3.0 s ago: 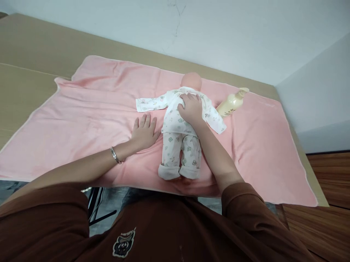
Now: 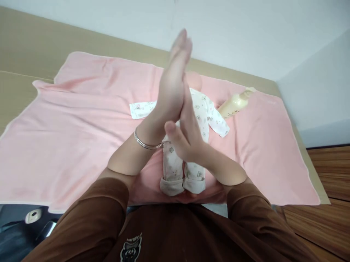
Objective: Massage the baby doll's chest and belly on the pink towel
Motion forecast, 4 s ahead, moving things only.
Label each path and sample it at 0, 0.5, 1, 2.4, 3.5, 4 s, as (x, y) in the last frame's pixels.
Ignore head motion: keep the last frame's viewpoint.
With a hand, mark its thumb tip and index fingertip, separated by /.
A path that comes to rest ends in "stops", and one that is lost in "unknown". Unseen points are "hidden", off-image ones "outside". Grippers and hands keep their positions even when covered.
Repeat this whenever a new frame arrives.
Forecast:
left hand: (183, 43)/(185, 33) (237, 102)/(216, 82) (190, 57)/(190, 25) (175, 97)/(181, 96) stops

